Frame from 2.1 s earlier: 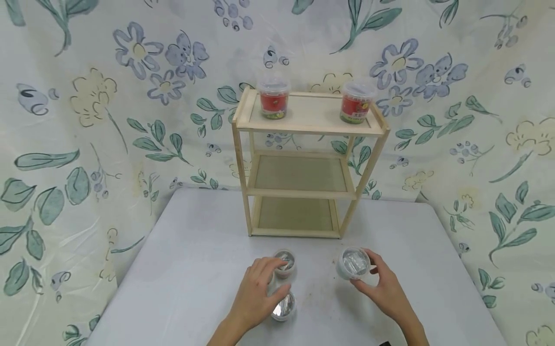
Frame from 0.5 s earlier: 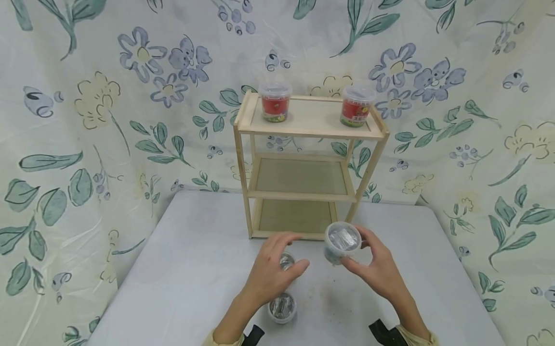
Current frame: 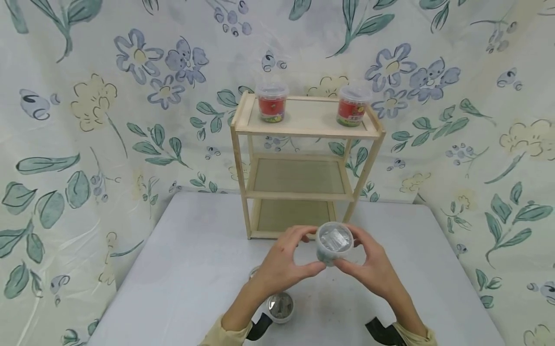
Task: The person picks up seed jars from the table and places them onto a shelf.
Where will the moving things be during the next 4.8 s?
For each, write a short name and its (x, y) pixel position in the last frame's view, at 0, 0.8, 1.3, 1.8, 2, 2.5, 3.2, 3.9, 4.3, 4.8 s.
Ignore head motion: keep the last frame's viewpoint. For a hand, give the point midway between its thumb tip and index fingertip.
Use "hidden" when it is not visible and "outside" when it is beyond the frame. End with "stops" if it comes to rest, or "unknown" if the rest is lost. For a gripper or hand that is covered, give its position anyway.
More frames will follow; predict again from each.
seed jar with green label: (333, 242) (329, 246) (327, 233) (321, 200) (319, 189) (322, 172) (332, 171) (334, 172) stops
left hand: (307, 246) (311, 249) (309, 235) (305, 204) (303, 193) (305, 174) (313, 173) (317, 174) (315, 174) (306, 179)
right hand: (323, 241) (320, 245) (334, 250) (341, 257) (342, 259) (343, 261) (344, 263) (342, 261) (341, 259) (343, 254)

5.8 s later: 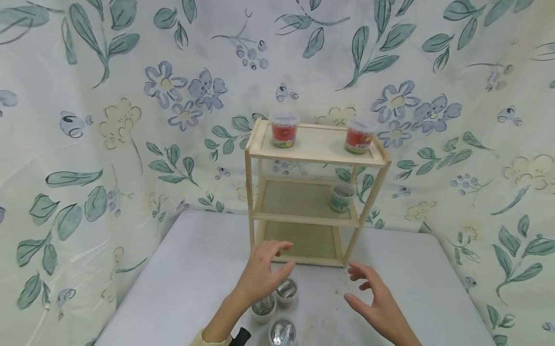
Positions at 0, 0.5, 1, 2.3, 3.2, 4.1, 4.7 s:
seed jar with orange-red label: (286, 292) (286, 292) (286, 292) (286, 292) (287, 290) (316, 267) (323, 273)
left hand: (279, 252) (265, 275) (257, 286) (241, 290) (240, 291) (254, 289) (285, 277)
right hand: (331, 276) (313, 282) (300, 276) (276, 288) (273, 288) (302, 266) (307, 270)

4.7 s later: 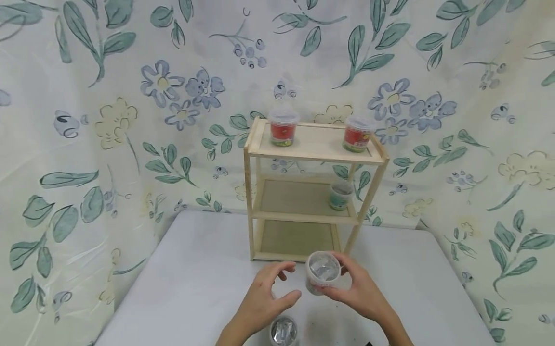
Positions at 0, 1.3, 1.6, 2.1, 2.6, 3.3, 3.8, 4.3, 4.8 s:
seed jar with orange-red label: (322, 272) (318, 285) (312, 273) (296, 239) (287, 211) (285, 189) (283, 186) stops
left hand: (284, 276) (301, 285) (296, 273) (281, 241) (272, 215) (272, 191) (270, 188) stops
right hand: (306, 269) (308, 282) (315, 280) (323, 283) (322, 291) (325, 294) stops

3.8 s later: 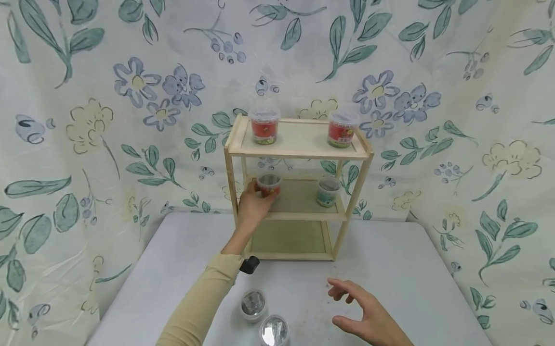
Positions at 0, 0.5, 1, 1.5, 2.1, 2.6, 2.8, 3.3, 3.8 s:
left hand: (256, 187) (255, 187) (253, 188) (252, 187) (250, 189) (253, 206) (255, 219) (252, 249) (250, 275)
right hand: (314, 294) (314, 295) (313, 295) (312, 294) (317, 289) (322, 282) (321, 282) (314, 286) (298, 297)

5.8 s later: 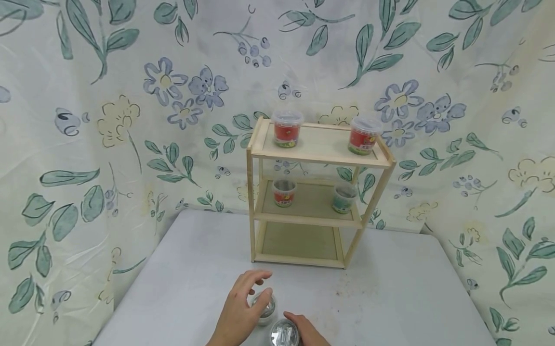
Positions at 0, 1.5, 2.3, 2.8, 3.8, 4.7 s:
seed jar with purple label: (284, 334) (311, 312) (346, 280) (337, 293) (323, 305) (323, 307)
left hand: (259, 279) (263, 279) (279, 288) (298, 298) (306, 308) (306, 311)
right hand: (271, 328) (297, 302) (337, 270) (327, 282) (313, 295) (313, 298)

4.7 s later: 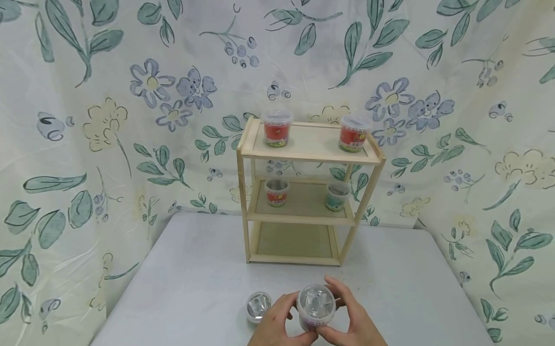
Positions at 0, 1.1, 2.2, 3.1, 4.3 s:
seed jar with purple label: (316, 307) (306, 284) (316, 234) (321, 238) (322, 239)
left hand: (299, 310) (293, 287) (299, 238) (304, 239) (298, 242)
right hand: (306, 297) (320, 304) (329, 312) (325, 316) (323, 315)

